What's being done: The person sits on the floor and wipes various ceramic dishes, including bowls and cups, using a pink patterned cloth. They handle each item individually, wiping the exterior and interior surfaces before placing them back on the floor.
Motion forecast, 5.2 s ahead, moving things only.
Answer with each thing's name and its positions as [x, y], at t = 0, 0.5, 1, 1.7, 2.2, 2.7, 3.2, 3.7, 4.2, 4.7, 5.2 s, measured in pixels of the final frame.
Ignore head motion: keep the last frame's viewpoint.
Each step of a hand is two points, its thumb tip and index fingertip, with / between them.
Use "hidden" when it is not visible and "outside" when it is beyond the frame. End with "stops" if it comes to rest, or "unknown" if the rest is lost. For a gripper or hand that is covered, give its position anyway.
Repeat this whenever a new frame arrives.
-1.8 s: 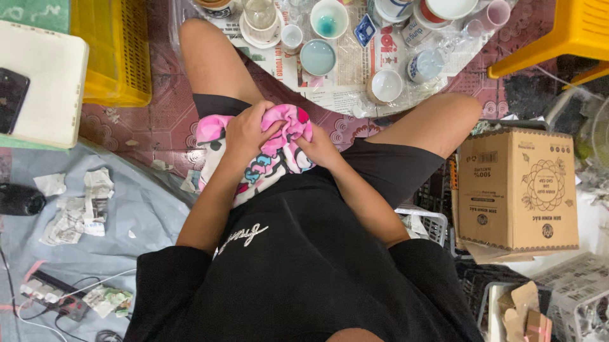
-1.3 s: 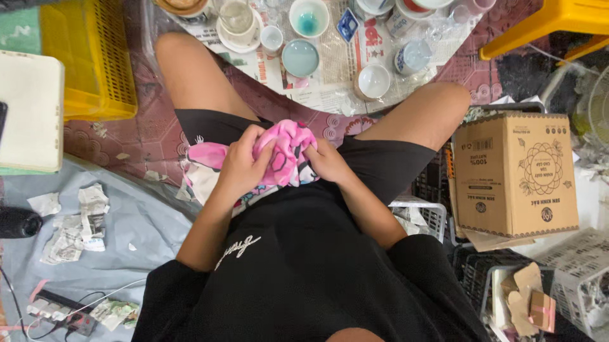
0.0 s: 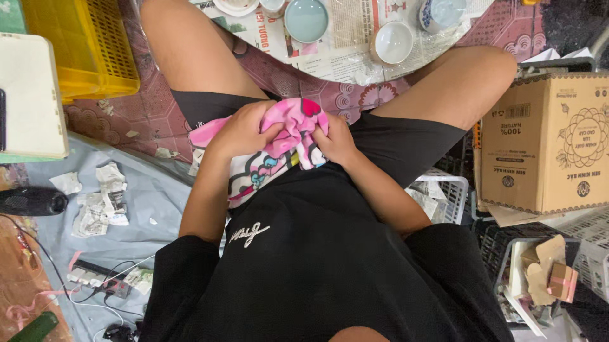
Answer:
left hand: [283, 127]/[282, 112] [292, 121]/[288, 109] [283, 117]/[283, 102] [296, 122]/[278, 117] [283, 108]/[281, 104] [290, 125]/[277, 116] [293, 122]/[281, 120] [286, 124]/[283, 122] [292, 155]/[276, 130] [291, 125]/[282, 115] [298, 122]/[276, 116]
right hand: [312, 126]/[309, 122] [303, 127]/[306, 116] [315, 117]/[312, 115] [304, 126]/[307, 119] [316, 121]/[312, 112] [306, 130]/[315, 123] [314, 123]/[314, 117] [318, 121]/[310, 115] [297, 133]/[301, 113] [310, 118]/[309, 98] [309, 122]/[316, 113]

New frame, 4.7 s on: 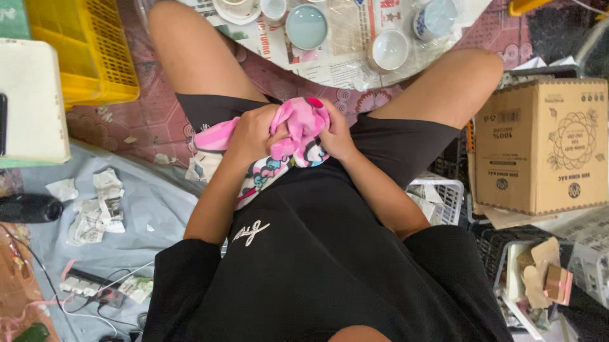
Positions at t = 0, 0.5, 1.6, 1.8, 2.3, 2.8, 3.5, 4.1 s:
left hand: [291, 129]/[282, 119] [298, 126]/[276, 120] [289, 121]/[288, 108] [279, 115]/[283, 94] [290, 122]/[293, 101] [300, 128]/[290, 103] [287, 123]/[280, 112] [286, 127]/[283, 112]
right hand: [309, 123]/[308, 103] [308, 127]/[314, 118] [302, 129]/[305, 116] [308, 123]/[305, 111] [302, 135]/[302, 124] [319, 130]/[312, 123] [317, 127]/[313, 123] [310, 123]/[309, 110]

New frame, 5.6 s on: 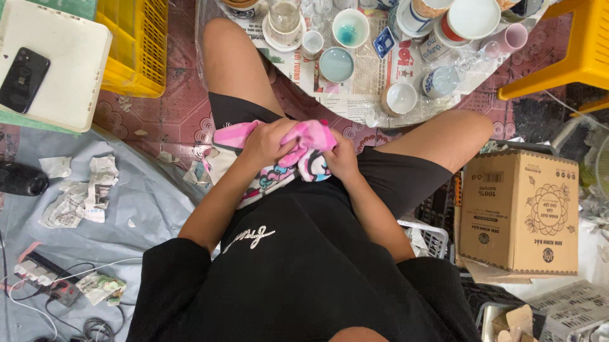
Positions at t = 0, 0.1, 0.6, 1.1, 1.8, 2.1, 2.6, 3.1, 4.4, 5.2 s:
pink patterned cloth: [285, 157] [286, 156] [287, 161] [286, 160] [281, 160] [289, 148] [283, 156] [278, 164] [280, 171] [274, 165]
small white bowl: hidden hidden hidden hidden hidden [296, 142] [285, 99] [330, 58] [340, 59] [340, 59]
small blue square dish: [384, 43] [384, 43] [384, 43] [384, 43] [384, 43] [384, 43] [384, 43] [384, 43] [372, 59] [312, 64]
left hand: [299, 139]/[303, 124] [298, 141]/[305, 122] [300, 143]/[293, 135] [298, 137]/[288, 132] [275, 121]/[272, 117] [294, 156]/[277, 161] [267, 89]/[252, 100] [315, 51]/[299, 56] [374, 41]/[372, 44] [302, 61]/[303, 57]
right hand: [321, 145]/[319, 134] [322, 143]/[318, 132] [310, 150]/[324, 143] [322, 141]/[322, 141] [331, 142]/[319, 149] [333, 136]/[320, 147] [335, 142]/[311, 136] [335, 147]/[315, 137] [318, 160]/[296, 159] [328, 147]/[305, 146]

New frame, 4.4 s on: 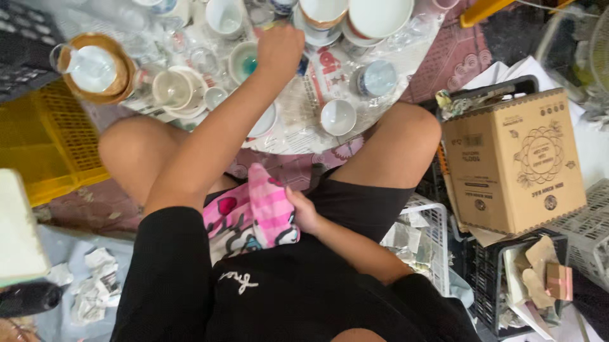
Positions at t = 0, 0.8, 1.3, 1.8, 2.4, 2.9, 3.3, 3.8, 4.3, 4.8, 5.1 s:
pink patterned cloth: [255, 214] [247, 212] [252, 211] [239, 211] [258, 202] [254, 208] [252, 221] [251, 214] [253, 204] stops
small blue square dish: [300, 65] [221, 140] [240, 183] hidden hidden hidden hidden hidden hidden hidden hidden
left hand: [295, 40]/[295, 43] [213, 132]/[212, 128] [244, 181]/[244, 170] [259, 185]/[258, 170] [274, 204]/[266, 179] [227, 203]/[221, 186] [268, 219]/[270, 186] [261, 190]/[245, 186] [269, 183]/[256, 171] [259, 183]/[266, 164] [268, 175]/[250, 170]
right hand: [287, 188]/[266, 192] [292, 173]/[270, 178] [271, 199]/[272, 164] [264, 234]/[263, 225] [270, 200]/[260, 169] [262, 203]/[258, 184] [267, 191]/[264, 173] [270, 183]/[264, 167] [270, 172]/[261, 162] [267, 179]/[266, 157] [273, 177]/[268, 158]

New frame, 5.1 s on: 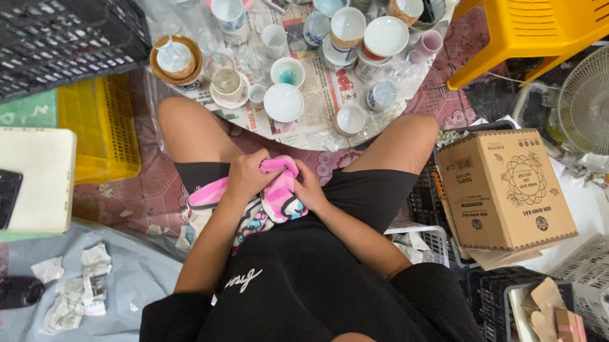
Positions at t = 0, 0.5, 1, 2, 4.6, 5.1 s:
pink patterned cloth: [266, 198] [266, 205] [268, 200] [264, 199] [284, 216] [287, 222]
small blue square dish: hidden hidden hidden hidden [314, 198] [326, 196]
left hand: [284, 168]/[269, 162] [270, 164]/[274, 163] [279, 166]/[282, 160] [278, 156]/[280, 155] unknown
right hand: [286, 178]/[285, 162] [286, 185]/[288, 176] [283, 188]/[285, 169] [285, 178]/[282, 164] [310, 187]/[303, 180] [325, 182]/[322, 174]

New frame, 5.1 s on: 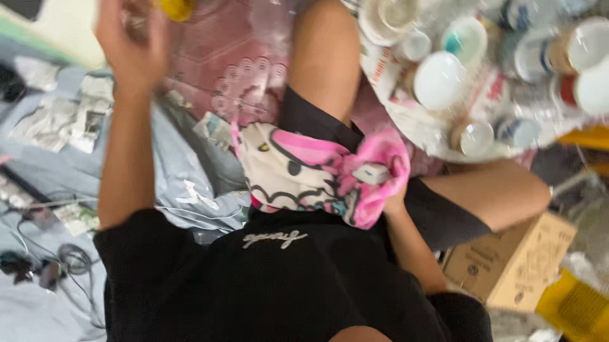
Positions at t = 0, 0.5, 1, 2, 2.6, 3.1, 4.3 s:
pink patterned cloth: [319, 174] [336, 178] [337, 170] [323, 159] stops
small blue square dish: [371, 174] [370, 161] [377, 152] [354, 136] [365, 130] [364, 138] [362, 135]
left hand: [188, 34]/[181, 19] [380, 171]/[395, 159] [372, 168]/[398, 149] [359, 160]/[366, 122] [367, 151]/[388, 125] [371, 156]/[388, 139] [369, 149]/[385, 138]
right hand: [380, 163]/[380, 150] [373, 152]/[375, 134] [362, 153]/[385, 134] [344, 147]/[360, 127] [343, 151]/[362, 120] [350, 145]/[364, 128] [357, 140]/[367, 128]

